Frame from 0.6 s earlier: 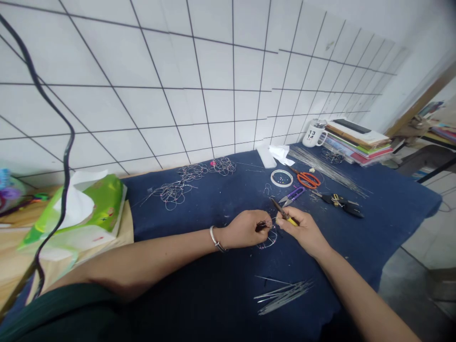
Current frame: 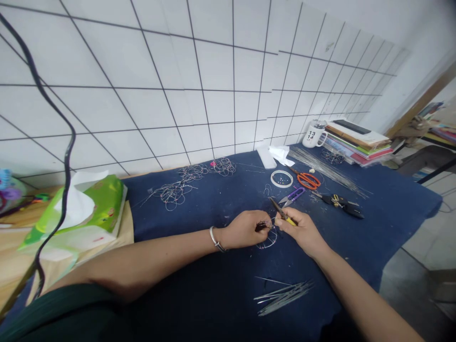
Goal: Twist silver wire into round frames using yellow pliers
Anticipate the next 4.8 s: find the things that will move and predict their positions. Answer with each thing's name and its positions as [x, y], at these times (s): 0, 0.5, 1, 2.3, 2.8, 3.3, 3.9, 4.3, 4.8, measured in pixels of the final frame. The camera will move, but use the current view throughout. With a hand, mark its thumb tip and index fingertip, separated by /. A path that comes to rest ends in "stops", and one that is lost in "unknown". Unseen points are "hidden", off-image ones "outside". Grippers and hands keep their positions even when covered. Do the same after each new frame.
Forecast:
yellow-handled pliers: [284, 216] [283, 215] [282, 215] [282, 212] [285, 212] [284, 214] [293, 236] stops
left hand: [265, 229]/[270, 230] [264, 227]/[269, 229] [266, 228]/[267, 232] [264, 228]/[270, 230] [274, 231]/[276, 231] [273, 228]/[273, 231] [272, 231]/[273, 234] stops
right hand: [279, 221]/[280, 224] [278, 221]/[280, 225] [277, 222]/[278, 225] [277, 219]/[278, 222] [279, 219]/[279, 221] [280, 220]/[280, 221] [297, 243]/[293, 236] stops

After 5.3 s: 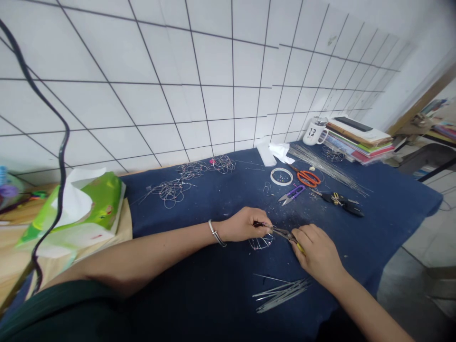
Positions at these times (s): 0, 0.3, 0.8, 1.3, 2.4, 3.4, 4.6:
yellow-handled pliers: [290, 237] [290, 238] [290, 237] [286, 232] [278, 227] stops
round silver wire frame: [261, 237] [261, 238] [261, 236] [260, 229] [257, 224] stops
left hand: [270, 232]/[271, 233] [270, 230]/[271, 233] [268, 229]/[271, 233] [264, 221]/[268, 224] [259, 214]/[262, 219] stops
right hand: [295, 242]/[291, 235] [295, 242]/[291, 236] [295, 243]/[292, 236] [288, 238]/[289, 233] [281, 233]/[283, 231] [285, 235]/[286, 231] [280, 233]/[283, 232]

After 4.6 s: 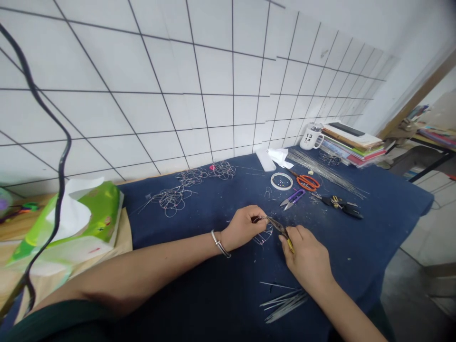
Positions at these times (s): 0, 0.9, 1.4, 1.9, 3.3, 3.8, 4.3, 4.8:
yellow-handled pliers: [284, 234] [267, 186] [265, 186] [276, 193] [273, 204] [276, 201] [271, 205] [270, 205]
round silver wire frame: [261, 232] [256, 216] [257, 218] [259, 220] [254, 221] [255, 224] [254, 226] [253, 228]
small bent silver wire piece: [268, 194] hidden hidden [270, 200] [253, 219] [253, 223] stops
left hand: [266, 221]/[266, 225] [261, 205]/[261, 207] [262, 206]/[263, 209] [264, 211]/[267, 209] [260, 206]/[262, 213] [260, 209]/[260, 216] stops
right hand: [285, 238]/[287, 237] [270, 191]/[268, 187] [270, 192]/[267, 187] [278, 203]/[274, 202] [274, 212]/[275, 215] [275, 207]/[276, 210] [268, 210]/[270, 213] [267, 209]/[270, 212]

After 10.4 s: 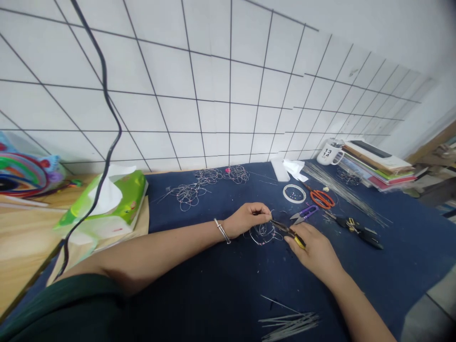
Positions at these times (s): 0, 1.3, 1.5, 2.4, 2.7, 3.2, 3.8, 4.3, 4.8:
left hand: [271, 218]/[271, 219] [272, 218]/[272, 223] [272, 219]/[272, 224] [271, 221]/[271, 226] [271, 220]/[272, 225] [272, 221]/[271, 227] stops

